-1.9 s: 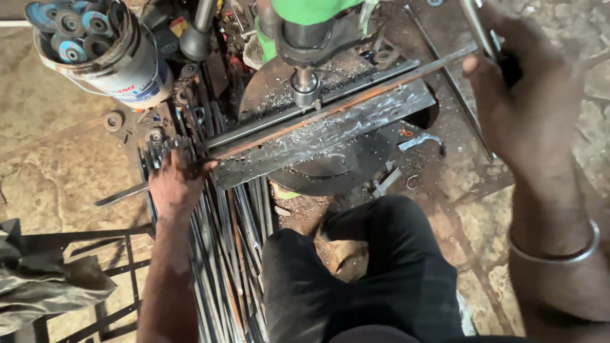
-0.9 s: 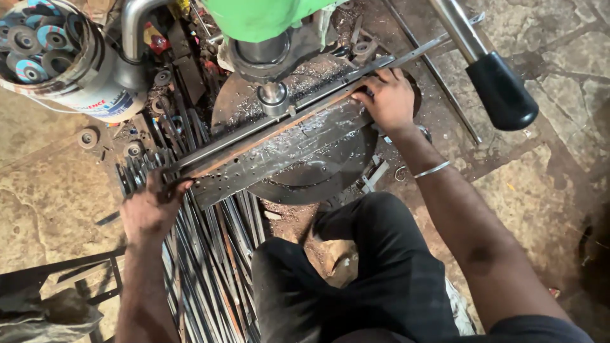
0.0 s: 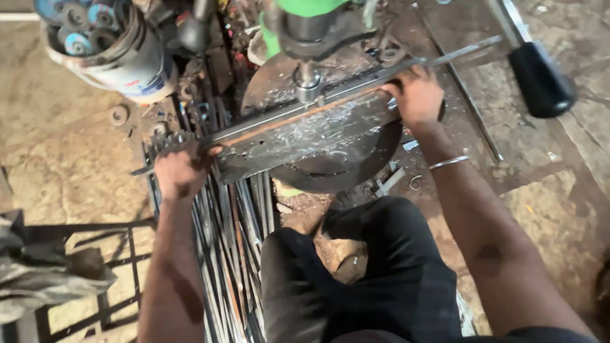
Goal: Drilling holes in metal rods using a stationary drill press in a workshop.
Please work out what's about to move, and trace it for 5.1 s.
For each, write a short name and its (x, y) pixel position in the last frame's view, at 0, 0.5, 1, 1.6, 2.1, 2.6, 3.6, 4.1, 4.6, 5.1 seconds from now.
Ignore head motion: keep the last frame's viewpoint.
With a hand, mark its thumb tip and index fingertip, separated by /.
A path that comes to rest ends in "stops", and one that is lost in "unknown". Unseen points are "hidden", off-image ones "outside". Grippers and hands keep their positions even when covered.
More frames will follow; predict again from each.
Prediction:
long rusty metal rod: (315, 110) (335, 103) (328, 105) (333, 101) (333, 105) (335, 106) (336, 103) (340, 107) (330, 123) (328, 126)
drill press feed handle with black grips: (522, 46) (501, 45) (476, 44) (462, 42) (438, 48) outside outside (400, 22) (501, 71) (505, 63)
left hand: (218, 145)/(196, 152) (217, 153)/(197, 159) (222, 153)/(199, 161) (219, 149)/(200, 158) (220, 151)/(199, 156) (216, 155)/(197, 166) (215, 156)/(198, 156) (219, 162)/(199, 159) (209, 191)/(191, 192) (212, 189)/(196, 190)

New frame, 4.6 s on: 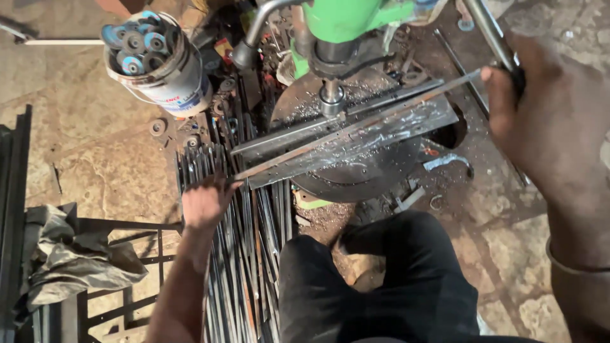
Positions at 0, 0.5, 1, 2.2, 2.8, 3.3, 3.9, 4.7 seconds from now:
long rusty metal rod: (353, 129) (351, 131) (374, 103) (391, 96) (390, 94) (390, 100) (394, 95) (393, 93)
drill press feed handle with black grips: (505, 57) (512, 56) (498, 57) (498, 57) (498, 57) (478, 50) (443, 39) (433, 46)
left hand: (238, 187)/(222, 188) (242, 185)/(227, 186) (243, 166)/(215, 155) (267, 148)/(249, 148) (266, 144)/(253, 142) (277, 147)/(261, 142) (279, 144)/(262, 140) (275, 140)/(263, 137)
right hand: (487, 71)/(506, 48) (501, 75)/(525, 48) (400, 105)/(411, 83) (406, 92)/(423, 79) (407, 91)/(423, 78) unknown

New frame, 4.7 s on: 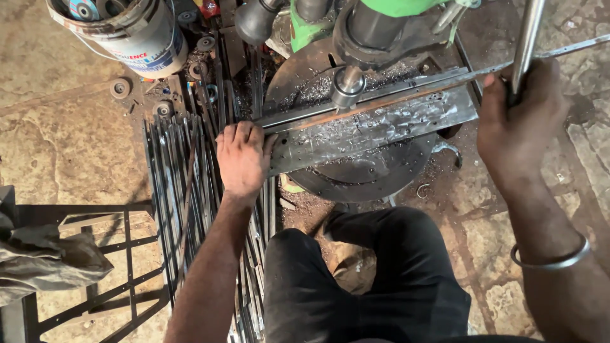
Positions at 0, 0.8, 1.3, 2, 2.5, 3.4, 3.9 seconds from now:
long rusty metal rod: (419, 92) (414, 90) (414, 87) (423, 86) (428, 102) (451, 193) (402, 144)
drill press feed handle with black grips: (522, 62) (471, 7) (463, 6) (468, 25) (547, 81) stops
left hand: (274, 136)/(259, 132) (266, 137)/(265, 130) (264, 142)/(266, 132) (272, 137)/(263, 132) (289, 177)/(274, 163) (288, 276)/(271, 281) (377, 292)/(371, 263)
right hand: (495, 87)/(511, 90) outside outside (440, 53)/(453, 55) (492, 144)/(468, 136) (416, 199)/(397, 203) (428, 234)/(417, 218)

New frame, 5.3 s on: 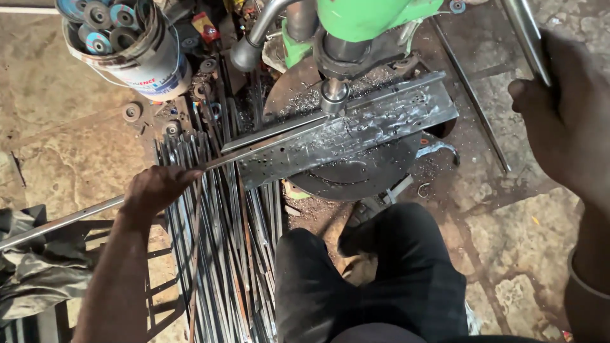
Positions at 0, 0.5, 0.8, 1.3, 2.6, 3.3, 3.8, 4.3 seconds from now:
long rusty metal rod: (116, 202) (115, 194) (113, 198) (118, 201) (117, 208) (118, 211) (188, 202) (183, 196)
drill press feed handle with black grips: (536, 57) (522, 64) (517, 60) (508, 58) (477, 66) (457, 55) hidden hidden
left hand: (197, 176)/(176, 185) (195, 175)/(174, 175) (196, 172)/(180, 180) (200, 177)/(179, 187) (200, 181)/(181, 186) (216, 175)/(200, 180) (249, 189)/(236, 185) (250, 183)/(231, 187)
right hand: (523, 80)/(532, 33) (510, 81)/(524, 37) (501, 79)/(518, 36) (493, 82)/(510, 43) (448, 84)/(468, 89) (438, 73)/(455, 80) (240, 75)/(250, 72) (214, 117)/(223, 110)

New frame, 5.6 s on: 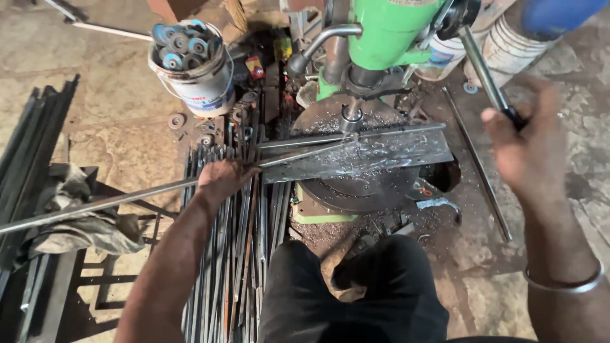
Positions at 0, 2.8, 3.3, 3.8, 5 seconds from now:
drill press feed handle with black grips: (494, 93) hidden hidden hidden (529, 106)
long rusty metal rod: hidden (42, 233) outside (243, 171) (187, 161)
left hand: (256, 170)/(240, 172) (46, 307)/(36, 314) outside (206, 246)/(203, 247) (257, 157)/(244, 163)

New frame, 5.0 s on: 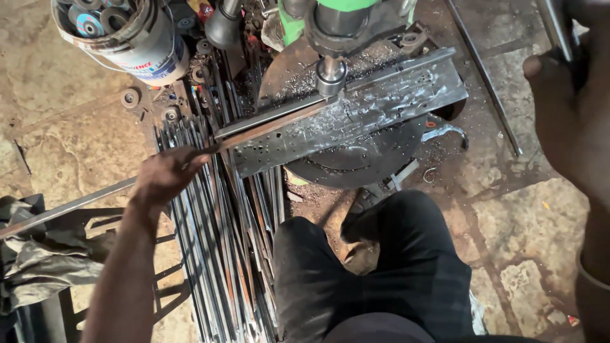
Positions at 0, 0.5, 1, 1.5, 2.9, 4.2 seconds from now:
drill press feed handle with black grips: (562, 38) (551, 52) (540, 58) (514, 52) (475, 38) outside
long rusty metal rod: (119, 187) (128, 175) (133, 175) (121, 181) (115, 180) (117, 191)
left hand: (206, 157)/(196, 164) (223, 144)/(224, 146) (225, 143)/(224, 146) (222, 146)/(217, 153) (217, 151)/(205, 145) (215, 159)/(208, 148)
right hand: (542, 61)/(561, 14) (524, 60)/(554, 15) (515, 66)/(542, 31) (481, 72)/(513, 73) (461, 51)/(474, 57) outside

